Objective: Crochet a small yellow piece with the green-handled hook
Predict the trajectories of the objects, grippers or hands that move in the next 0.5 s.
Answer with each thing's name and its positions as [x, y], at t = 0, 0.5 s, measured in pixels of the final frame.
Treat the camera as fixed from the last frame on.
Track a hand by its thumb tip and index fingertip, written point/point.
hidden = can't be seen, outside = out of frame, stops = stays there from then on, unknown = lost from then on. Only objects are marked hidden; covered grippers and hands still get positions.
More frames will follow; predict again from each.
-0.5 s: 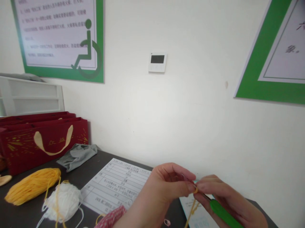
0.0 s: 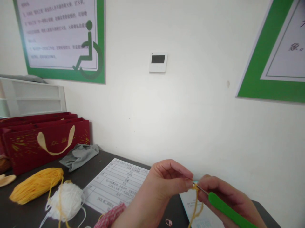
green-handled crochet hook: [222, 206] [226, 213]
small yellow crochet piece: [195, 187] [200, 193]
left hand: [203, 185]/[190, 178] [215, 191]/[195, 185]
right hand: [197, 192]/[197, 196] [206, 188]/[203, 200]

